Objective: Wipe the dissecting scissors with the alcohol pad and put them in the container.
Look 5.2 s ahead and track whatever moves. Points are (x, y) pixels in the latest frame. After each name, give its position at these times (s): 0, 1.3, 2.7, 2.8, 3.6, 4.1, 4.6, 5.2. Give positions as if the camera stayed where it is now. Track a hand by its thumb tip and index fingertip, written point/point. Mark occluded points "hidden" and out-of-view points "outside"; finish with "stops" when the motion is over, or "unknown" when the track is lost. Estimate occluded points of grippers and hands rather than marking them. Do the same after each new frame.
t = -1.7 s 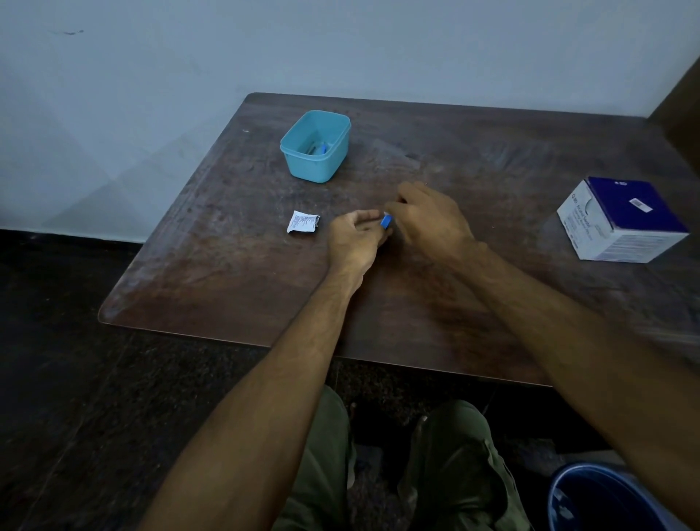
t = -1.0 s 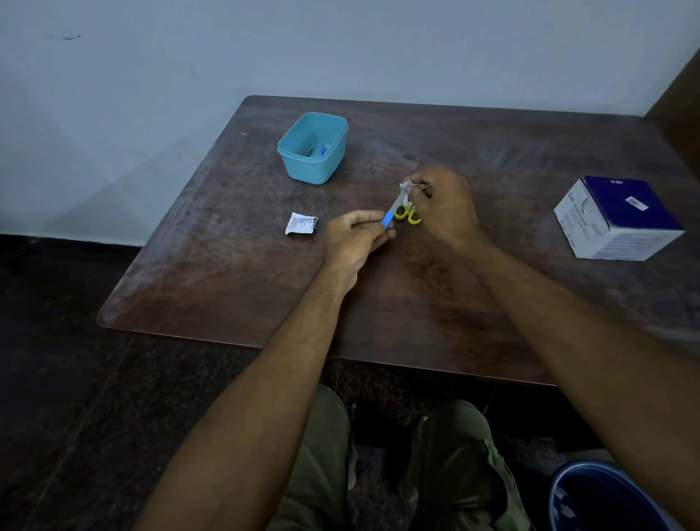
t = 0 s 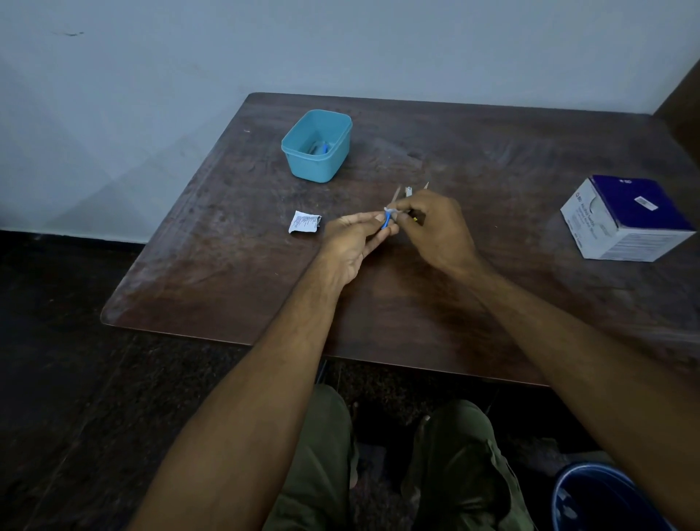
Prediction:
blue-handled metal file: (390, 210) (397, 215) (385, 204) (386, 205) (330, 145) (315, 122) hidden hidden
white alcohol pad: (390, 210) (407, 198) (393, 212) (391, 217) (379, 163) (363, 135) (357, 145) (366, 152)
left hand: (383, 220)/(388, 218) (392, 227)/(394, 223) (385, 220)/(388, 219) (383, 220)/(387, 219) (325, 161)/(328, 171) (303, 129)/(294, 127) (304, 135)/(295, 130) (314, 143)/(297, 132)
right hand: (398, 214)/(389, 205) (419, 199)/(409, 193) (395, 213)/(387, 208) (393, 218)/(386, 214) (379, 165)/(375, 161) (362, 133)/(358, 133) (357, 144)/(355, 145) (365, 149)/(363, 149)

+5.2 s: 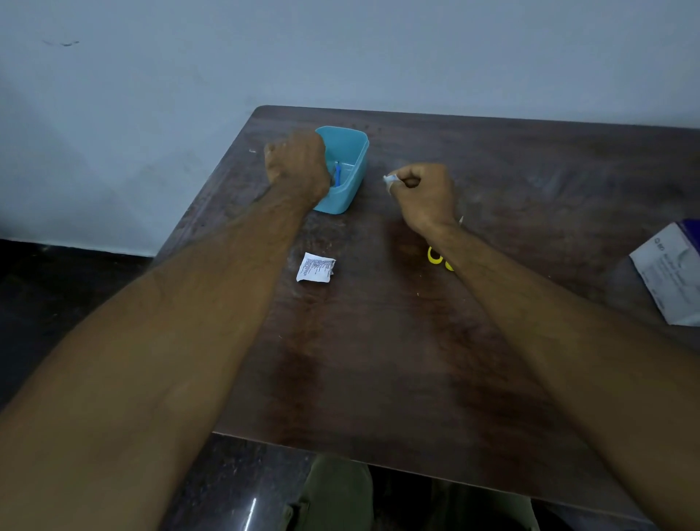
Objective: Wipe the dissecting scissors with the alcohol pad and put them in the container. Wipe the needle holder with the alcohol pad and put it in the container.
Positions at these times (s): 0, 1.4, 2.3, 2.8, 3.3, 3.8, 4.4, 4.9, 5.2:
white alcohol pad: (389, 181) (435, 180) (480, 234) (453, 223) (440, 226) (441, 238) stops
silver nail clipper: (443, 237) (443, 237) (444, 228) (442, 232) (437, 238) (428, 234) (437, 239) (441, 233) (441, 246)
left hand: (328, 170)/(308, 156) (391, 158)/(381, 168) (450, 227)/(424, 231) (440, 231)/(446, 244) (433, 235)/(439, 245) (427, 231)/(435, 242) (434, 238)/(438, 247) (436, 235)/(438, 246) (433, 246)/(438, 247)
right hand: (388, 178)/(386, 177) (433, 180)/(429, 179) (480, 231)/(475, 232) (458, 225)/(447, 221) (446, 230)/(430, 228) (442, 239)/(428, 233) (453, 244)/(441, 237) (457, 239)/(445, 230) (449, 237)/(441, 233)

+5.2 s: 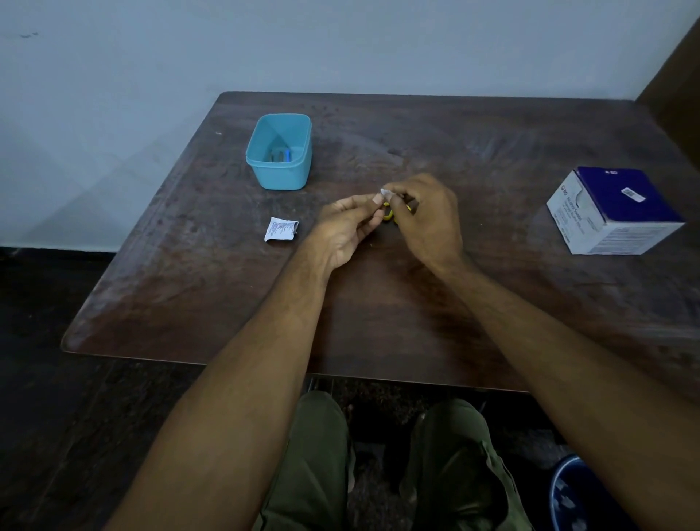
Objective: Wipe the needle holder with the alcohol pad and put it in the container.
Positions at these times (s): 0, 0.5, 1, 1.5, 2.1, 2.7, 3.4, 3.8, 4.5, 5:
silver nail clipper: (386, 200) (390, 194) (389, 193) (388, 205) (387, 202) (386, 199) (381, 196) (377, 187) stops
left hand: (380, 201)/(383, 202) (383, 209)/(387, 201) (380, 211)/(385, 200) (384, 209)/(365, 190) (380, 207)/(363, 197) (373, 210)/(366, 198) (376, 201)/(379, 199) (372, 199)/(377, 196) stops
right hand: (391, 191)/(385, 189) (400, 204)/(394, 202) (401, 207)/(389, 202) (396, 201)/(398, 202) (389, 211)/(392, 211) (398, 187)/(387, 186) (389, 192)/(380, 187) (385, 198)/(375, 192) (380, 194)/(373, 193) (383, 201)/(376, 199)

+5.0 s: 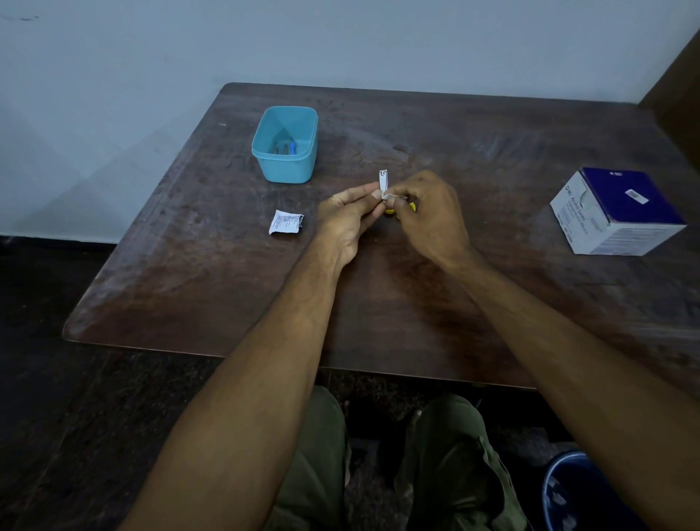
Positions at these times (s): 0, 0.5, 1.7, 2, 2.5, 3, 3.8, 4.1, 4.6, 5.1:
white alcohol pad: (388, 198) (390, 170) (393, 183) (395, 192) hidden hidden (376, 197) (378, 178) (375, 200) (378, 192)
silver nail clipper: (384, 184) (385, 186) (394, 198) (394, 202) (390, 203) (392, 202) (373, 184) (376, 187) (380, 185) (380, 183)
left hand: (380, 195)/(383, 189) (384, 199)/(385, 191) (390, 212)/(393, 202) (389, 211)/(394, 201) (381, 213)/(391, 204) (380, 216)/(386, 211) (371, 201)/(368, 193) (373, 200)/(372, 194) (375, 206)/(374, 196) (376, 204)/(375, 195)
right hand: (391, 197)/(383, 194) (402, 174)/(390, 174) (403, 189)/(396, 183) (401, 206)/(399, 195) (418, 200)/(414, 188) (402, 210)/(406, 193) (382, 202)/(373, 202) (385, 186)/(377, 183) (382, 202)/(377, 198) (390, 193)/(380, 188)

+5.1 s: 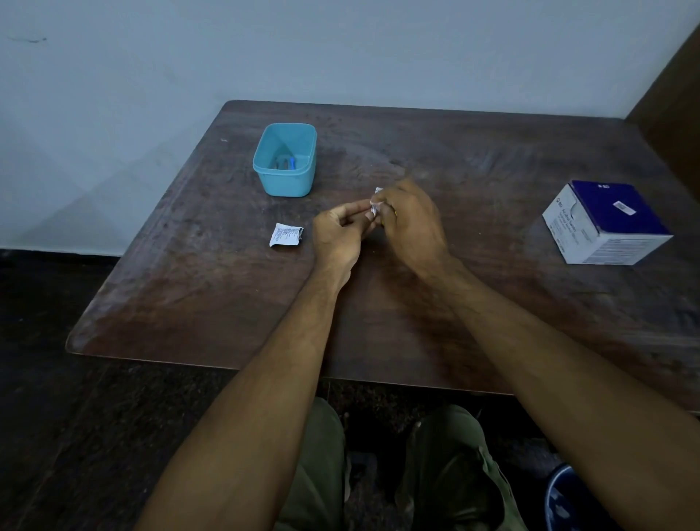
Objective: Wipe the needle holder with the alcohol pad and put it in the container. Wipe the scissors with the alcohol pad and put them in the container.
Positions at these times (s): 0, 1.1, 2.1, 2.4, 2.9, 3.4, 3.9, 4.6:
white alcohol pad: (375, 205) (375, 211) (314, 142) (313, 136) (325, 144) (354, 154) (409, 188) (433, 207)
silver nail clipper: (376, 196) (375, 197) (276, 138) (286, 141) (290, 148) (295, 156) (300, 164) (300, 164)
left hand: (373, 217)/(372, 207) (371, 219)/(371, 209) (257, 145)/(271, 144) (266, 137)/(268, 134) (283, 148)/(272, 136) (324, 142)/(323, 151) (399, 212)/(378, 215) (395, 222)/(377, 215)
right hand: (386, 206)/(377, 201) (382, 215)/(372, 208) (314, 141)/(312, 140) (312, 137)/(310, 136) (324, 144)/(322, 145) (351, 153)/(350, 157) (407, 187)/(405, 187) (432, 204)/(427, 205)

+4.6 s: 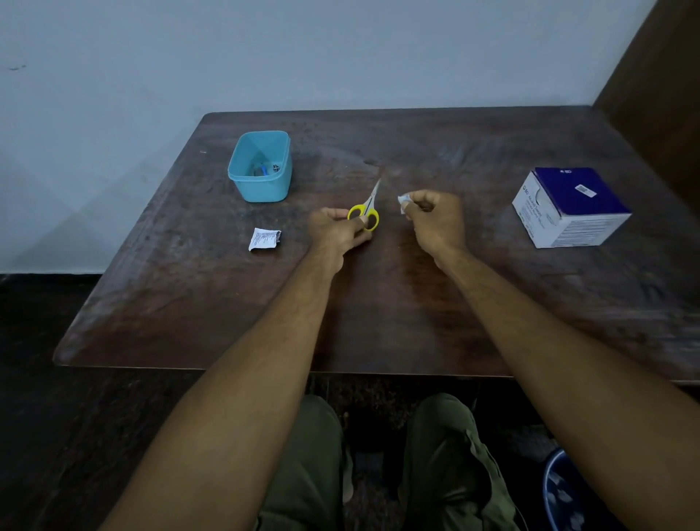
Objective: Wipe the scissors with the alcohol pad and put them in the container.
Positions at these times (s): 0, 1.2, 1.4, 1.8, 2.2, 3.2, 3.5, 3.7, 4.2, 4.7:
white alcohol pad: (404, 201) (368, 208) (379, 192) (381, 189) (375, 197) (363, 207) (365, 202) (380, 202) (374, 206) (373, 214)
left hand: (368, 219)/(351, 214) (369, 229)/(363, 224) (371, 228)/(365, 223) (371, 229)/(364, 223) (370, 230)/(364, 224) (369, 229)/(365, 224) (358, 227)/(354, 230) (360, 229)/(357, 231) (358, 225)/(356, 222) (356, 216)/(355, 221)
right hand: (403, 199)/(398, 201) (377, 221)/(371, 214) (390, 195)/(387, 188) (393, 192)/(385, 185) (381, 207)/(378, 200) (375, 219)/(375, 213) (384, 215)/(377, 209) (395, 205)/(388, 199) (379, 205)/(372, 204) (379, 218)/(368, 217)

